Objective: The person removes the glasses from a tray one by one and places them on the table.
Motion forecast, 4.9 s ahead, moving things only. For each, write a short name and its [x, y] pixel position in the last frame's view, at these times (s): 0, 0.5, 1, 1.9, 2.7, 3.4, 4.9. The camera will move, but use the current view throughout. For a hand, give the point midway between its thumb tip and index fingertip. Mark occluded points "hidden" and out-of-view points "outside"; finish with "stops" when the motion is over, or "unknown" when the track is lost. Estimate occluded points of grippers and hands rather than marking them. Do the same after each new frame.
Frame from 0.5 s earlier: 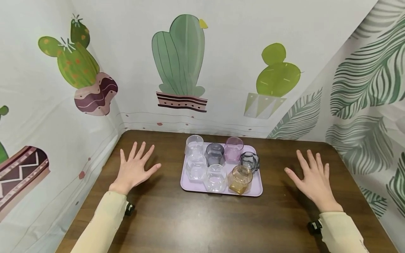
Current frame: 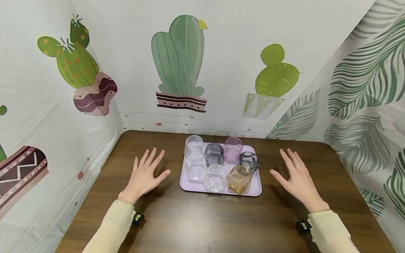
dark green glass: [249, 162] [249, 162] [249, 162] [250, 162] [259, 158] [288, 155] [319, 146]
left hand: [167, 162] [177, 168] [181, 172] [183, 176] stops
right hand: [278, 161] [264, 161] [255, 162] [253, 162] [263, 158] [292, 154] [327, 145]

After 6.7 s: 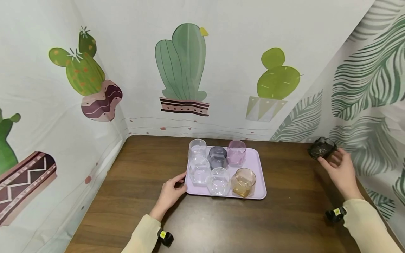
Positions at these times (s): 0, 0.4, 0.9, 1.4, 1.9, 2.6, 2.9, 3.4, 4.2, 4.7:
amber glass: [243, 182] [243, 182] [243, 182] [243, 182] [243, 182] [243, 182] [243, 181] [244, 182] [262, 174] [276, 167]
right hand: [333, 153] [322, 158] [302, 165] [281, 172] [265, 176] [250, 182] [247, 181] [247, 181] [266, 172] [280, 165]

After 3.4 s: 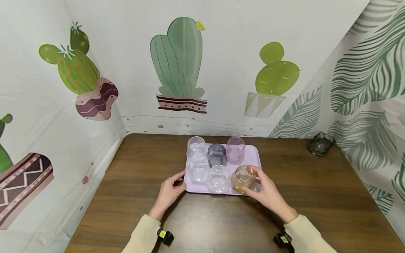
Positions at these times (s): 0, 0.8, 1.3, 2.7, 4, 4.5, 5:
amber glass: [244, 179] [261, 171] [276, 164] [300, 143] stops
right hand: [246, 179] [265, 170] [279, 162] [307, 140] [311, 142] [309, 147] [297, 153]

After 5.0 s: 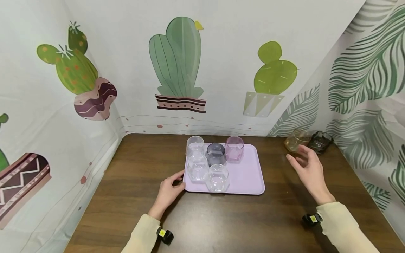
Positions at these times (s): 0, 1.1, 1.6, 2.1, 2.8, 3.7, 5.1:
clear glass: [217, 179] [217, 179] [217, 179] [217, 179] [217, 178] [219, 178] [255, 168]
right hand: [296, 151] [264, 164] [245, 172] [231, 178] [221, 177] [221, 176] [259, 162]

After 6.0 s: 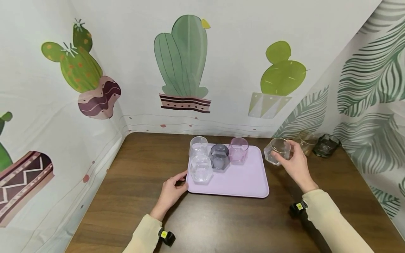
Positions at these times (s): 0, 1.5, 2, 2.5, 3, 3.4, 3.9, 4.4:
right hand: [282, 147] [285, 139] [287, 139] [291, 142] [288, 150] [280, 157] [265, 160] [249, 159]

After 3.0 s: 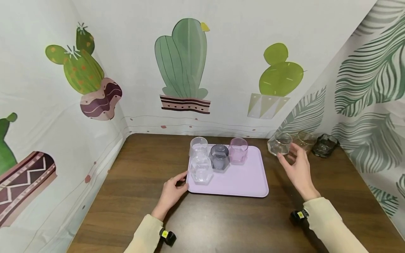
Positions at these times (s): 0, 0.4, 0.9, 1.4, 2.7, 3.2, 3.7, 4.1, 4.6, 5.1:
pink glass: [238, 151] [238, 151] [238, 151] [238, 151] [238, 150] [239, 150] [243, 155] [251, 160] [264, 163] [277, 164]
right hand: [287, 149] [279, 157] [264, 160] [248, 158] [241, 145] [239, 147] [245, 151] [253, 156] [266, 159] [281, 162]

